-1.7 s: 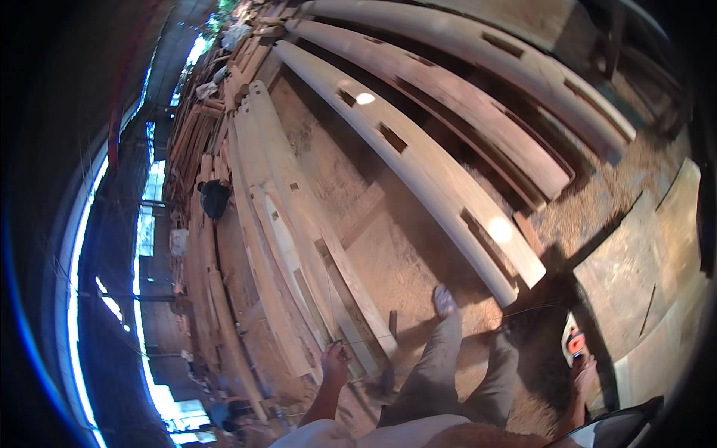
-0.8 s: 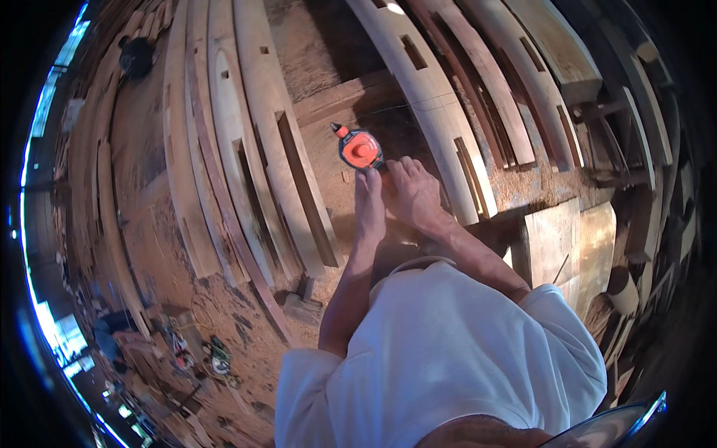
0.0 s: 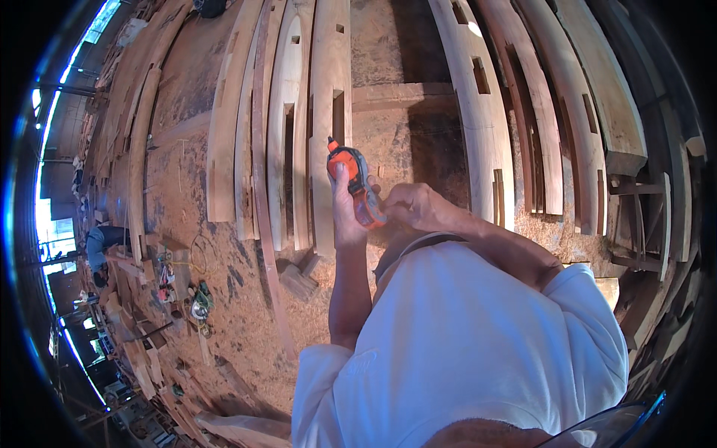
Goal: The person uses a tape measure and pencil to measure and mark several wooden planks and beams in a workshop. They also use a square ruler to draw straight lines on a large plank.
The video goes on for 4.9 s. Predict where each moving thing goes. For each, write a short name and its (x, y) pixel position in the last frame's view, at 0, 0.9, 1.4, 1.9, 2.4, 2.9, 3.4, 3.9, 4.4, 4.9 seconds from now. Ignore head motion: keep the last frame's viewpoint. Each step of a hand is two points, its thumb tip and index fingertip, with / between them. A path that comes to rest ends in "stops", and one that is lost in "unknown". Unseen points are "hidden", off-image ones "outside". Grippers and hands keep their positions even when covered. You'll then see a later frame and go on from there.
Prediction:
orange and gray ink line reel: (354, 183) (329, 180) (331, 158) (352, 68) (367, 10) outside outside outside outside outside
left hand: (335, 165)/(357, 162) (309, 157)/(332, 151) (310, 138)/(321, 131) (341, 49)/(346, 52) outside/(354, 1) outside outside outside outside outside
right hand: (391, 215)/(388, 210) (360, 215)/(360, 210) (347, 176)/(346, 172) (381, 85)/(380, 84) (384, 10)/(382, 7) outside outside outside outside outside

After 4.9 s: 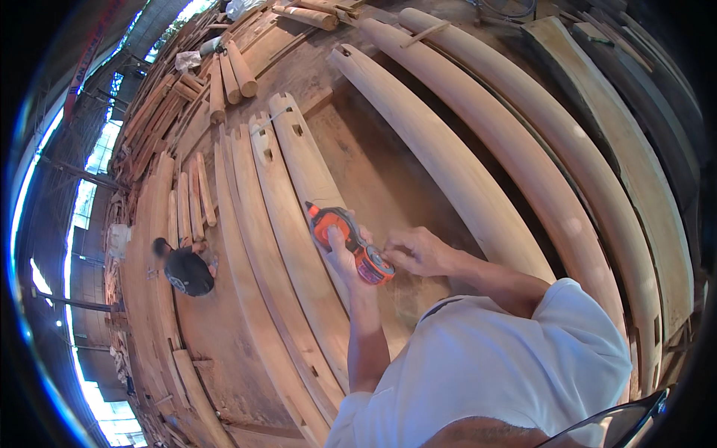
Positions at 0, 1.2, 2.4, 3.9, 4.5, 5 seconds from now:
orange and gray ink line reel: (351, 242) (291, 85) (283, 34) (283, 17) (279, 20) (282, 15)
left hand: (327, 223)/(340, 213) (289, 78)/(289, 78) (278, 34)/(290, 32) (275, 14)/(285, 17) (276, 18)/(287, 21) (283, 16)/(291, 15)
right hand: (384, 257)/(387, 249) (300, 85)/(301, 84) (287, 31)/(291, 33) (289, 16)/(291, 17) (276, 20)/(278, 20) (282, 18)/(276, 14)

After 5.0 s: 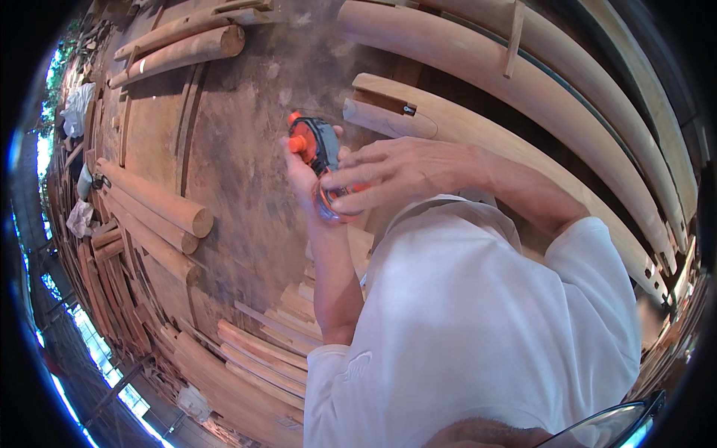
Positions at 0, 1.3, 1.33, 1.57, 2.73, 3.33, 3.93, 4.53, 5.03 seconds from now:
orange and gray ink line reel: (319, 160) (349, 186) (348, 184) (357, 177) (350, 181) (345, 180) (361, 211) (390, 196) (376, 201)
small ink line anchor hook: (410, 110) (410, 110) (410, 110) (410, 110) (410, 110) (410, 110) (410, 110) (405, 119) (401, 128)
left hand: (282, 139)/(331, 130) (285, 164)/(324, 151) (285, 162)/(327, 150) (295, 148)/(347, 144) (298, 157)/(334, 150) (301, 160)/(334, 153) (329, 192)/(337, 189) (364, 187)/(372, 189) (341, 207)/(357, 187)
right hand: (384, 197)/(343, 203) (396, 218)/(377, 190) (399, 221)/(379, 192) (408, 226)/(388, 206) (392, 221)/(379, 200) (373, 204)/(370, 189) (418, 124)/(418, 123) (405, 116)/(408, 115) (396, 125)/(401, 124)

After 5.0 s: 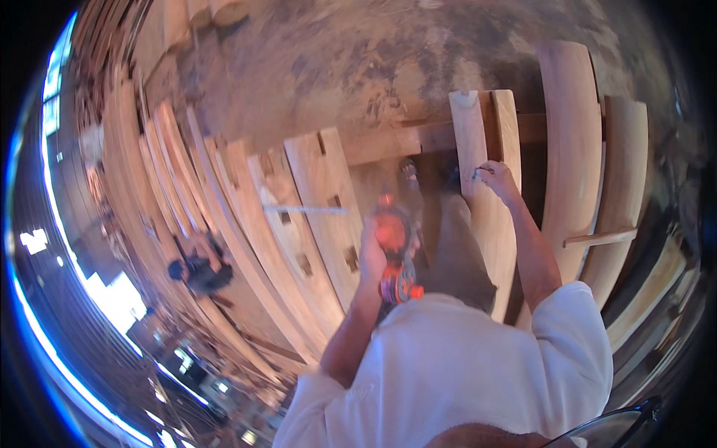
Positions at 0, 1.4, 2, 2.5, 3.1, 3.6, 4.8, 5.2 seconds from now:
orange and gray ink line reel: (395, 249) (342, 342) (359, 389) (385, 409) (415, 414) (417, 422) (425, 441) (426, 445)
left hand: (365, 214)/(396, 212) (317, 332)/(319, 323) (355, 395)/(351, 385) (390, 408)/(386, 407) (426, 412)/(417, 406) (425, 419)/(417, 414) (430, 438)/(424, 438) (430, 446)/(425, 442)
right hand: (477, 168)/(480, 172) (381, 349)/(356, 362) (368, 389)/(364, 387) (382, 412)/(380, 411) (408, 416)/(407, 424) (414, 426)/(413, 430) (422, 442)/(422, 445) (421, 446)/(421, 444)

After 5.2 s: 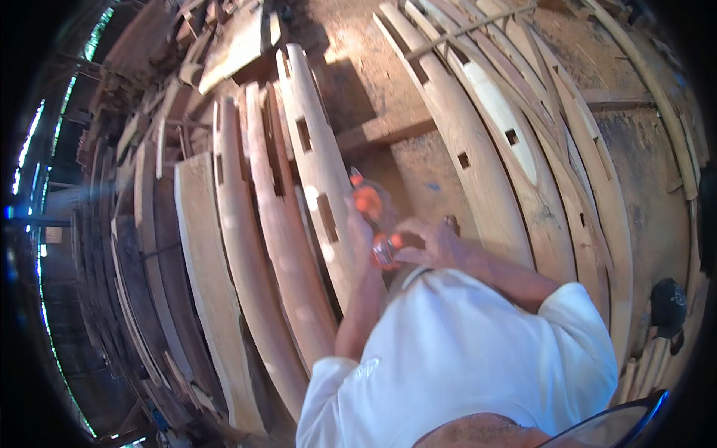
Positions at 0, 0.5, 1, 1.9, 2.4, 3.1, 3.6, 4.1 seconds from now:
orange and gray ink line reel: (374, 220) (341, 95) (309, 36) outside outside outside outside outside
left hand: (349, 195)/(377, 190) (324, 102)/(345, 98) (304, 49)/(320, 44) outside outside outside outside outside
right hand: (401, 254)/(403, 234) (363, 124)/(354, 105) (325, 56)/(314, 40) outside outside outside outside outside

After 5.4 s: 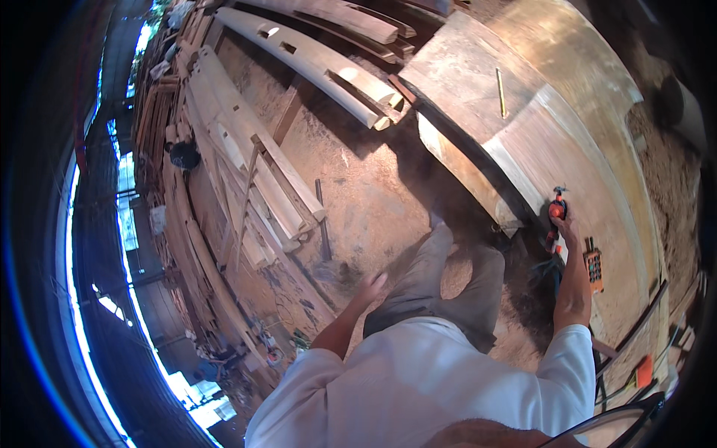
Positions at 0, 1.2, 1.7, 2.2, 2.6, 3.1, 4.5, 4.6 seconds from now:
left hand: (384, 276)/(383, 278) (343, 278)/(350, 279) (315, 233)/(323, 234) (323, 231)/(329, 233) (296, 196)/(304, 197) (300, 199)/(309, 204) (297, 202)/(305, 205) (299, 205)/(307, 209)
right hand: (551, 216)/(559, 200) (401, 203)/(413, 207) (396, 147)/(406, 156) (396, 172)/(409, 174) (363, 174)/(378, 175) (375, 197)/(385, 197) (364, 187)/(378, 189) (359, 191)/(377, 189)

